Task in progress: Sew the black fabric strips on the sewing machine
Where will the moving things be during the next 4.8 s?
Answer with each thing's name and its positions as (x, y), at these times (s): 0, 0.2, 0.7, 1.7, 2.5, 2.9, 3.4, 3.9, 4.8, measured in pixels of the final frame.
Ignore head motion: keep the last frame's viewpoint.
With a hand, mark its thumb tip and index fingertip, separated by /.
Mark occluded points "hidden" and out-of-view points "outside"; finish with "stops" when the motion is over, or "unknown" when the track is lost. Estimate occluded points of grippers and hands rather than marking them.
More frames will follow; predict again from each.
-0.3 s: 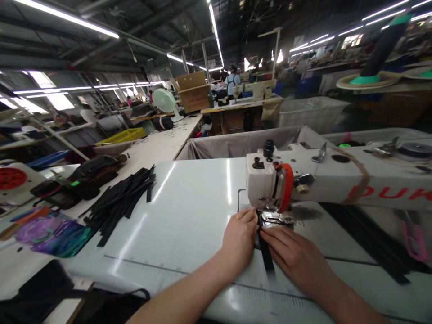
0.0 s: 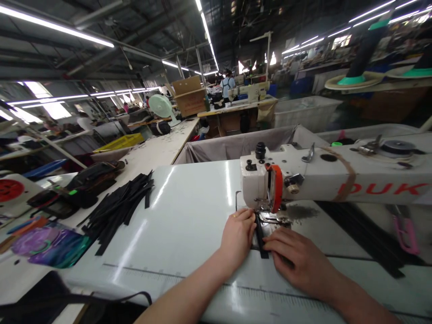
black fabric strip: (261, 236) (259, 229) (257, 217) (257, 216) (262, 256) (262, 260) (263, 260) (265, 257) (261, 233)
left hand: (255, 223)/(259, 228) (256, 223)/(259, 230) (257, 225)/(260, 229) (257, 225)/(261, 225) (255, 226)/(256, 231) (259, 236)/(262, 233) (260, 235)/(263, 230) (260, 233)/(263, 233) (258, 228)/(262, 229)
right hand: (274, 248)/(264, 249) (274, 247)/(262, 246) (270, 232)/(258, 222) (271, 233)/(260, 224) (268, 234)/(259, 224) (267, 241)/(262, 231) (268, 241)/(262, 231) (269, 240)/(262, 230) (270, 251)/(269, 259)

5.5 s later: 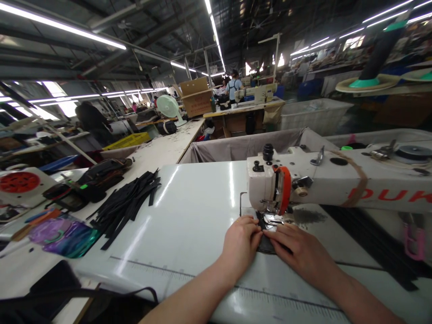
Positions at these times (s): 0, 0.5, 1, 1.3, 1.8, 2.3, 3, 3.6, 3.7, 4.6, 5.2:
black fabric strip: (261, 222) (261, 220) (261, 220) (261, 221) (262, 278) (267, 278) (260, 292) (244, 298) (244, 298) (240, 259) (250, 259)
left hand: (261, 234)/(266, 234) (259, 230)/(265, 232) (252, 232)/(263, 232) (252, 195)/(252, 192) (263, 264)/(257, 260) (264, 267)/(267, 260) (263, 282)/(267, 279) (255, 288)/(256, 285) (254, 289)/(254, 284) (267, 241)/(263, 255) (276, 251)/(266, 266)
right hand: (274, 239)/(264, 233) (275, 238)/(264, 231) (277, 239)/(265, 232) (276, 238)/(264, 230) (266, 248)/(258, 233) (270, 247)/(266, 240) (268, 248)/(273, 261) (266, 261)/(276, 273) (267, 263)/(277, 273) (275, 251)/(277, 254) (270, 249)/(280, 262)

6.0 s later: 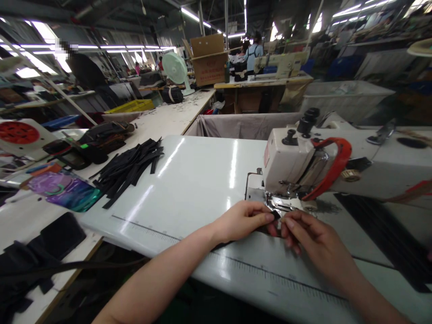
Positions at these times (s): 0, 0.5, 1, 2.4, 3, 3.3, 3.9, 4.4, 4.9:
black fabric strip: (260, 225) (237, 240) (259, 250) (266, 246) (268, 246) (268, 246) (267, 245) (268, 241) (269, 246)
left hand: (281, 217)/(274, 226) (260, 207)/(263, 198) (265, 221)/(270, 220) (267, 226)/(267, 202) unknown
right hand: (285, 220)/(283, 225) (267, 241)/(246, 234) (267, 244)/(257, 234) (278, 248)/(265, 234) (279, 243)/(266, 229) (279, 246)/(266, 229) (278, 244)/(265, 228) (279, 242)/(267, 226) (277, 231)/(267, 214)

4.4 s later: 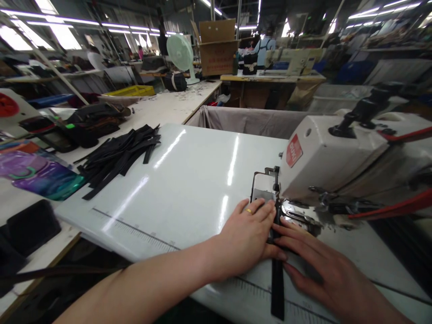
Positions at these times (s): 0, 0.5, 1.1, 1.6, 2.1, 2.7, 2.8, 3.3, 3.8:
left hand: (295, 256)/(278, 210) (289, 256)/(281, 214) (288, 249)/(282, 212) (287, 240)/(281, 209) (273, 224)/(281, 209) stops
right hand: (290, 259)/(277, 239) (289, 245)/(278, 223) (289, 242)/(278, 223) (290, 239)/(279, 221) (295, 260)/(268, 244) (304, 253)/(277, 233) (304, 253)/(278, 233) (302, 248)/(279, 229) (300, 252)/(277, 233)

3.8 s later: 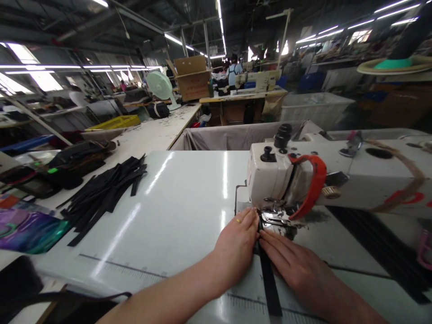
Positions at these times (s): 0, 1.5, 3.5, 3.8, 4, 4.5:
black fabric strip: (267, 265) (239, 269) (120, 218) (98, 198) hidden hidden
left hand: (256, 233)/(260, 215) (252, 229)/(255, 247) (120, 223)/(124, 221) (93, 209)/(95, 200) (189, 227)/(198, 220) (266, 246)/(268, 240)

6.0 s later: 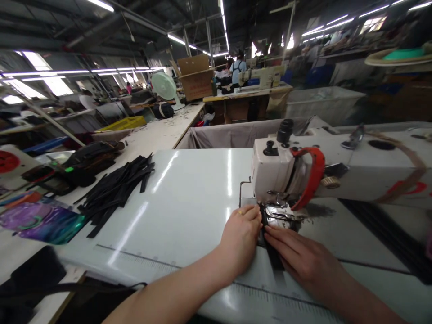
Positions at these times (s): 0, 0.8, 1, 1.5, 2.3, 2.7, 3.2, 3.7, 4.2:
black fabric strip: (270, 241) (264, 223) (263, 213) (263, 210) (262, 209) (250, 189) (260, 213) (269, 261) (265, 260)
left hand: (264, 223)/(266, 225) (263, 218)/(266, 224) (265, 219)/(267, 224) (265, 220)/(266, 217) (263, 224)/(266, 215) (253, 200)/(253, 202) (261, 228)/(268, 229) (255, 232)/(258, 234) (270, 245)/(267, 228)
right hand: (281, 247)/(263, 236) (283, 234)/(269, 229) (282, 230)/(268, 219) (282, 230)/(269, 218) (281, 231)/(269, 219) (283, 231)/(270, 220) (277, 232)/(267, 218) (275, 230)/(262, 217) (276, 238)/(264, 224)

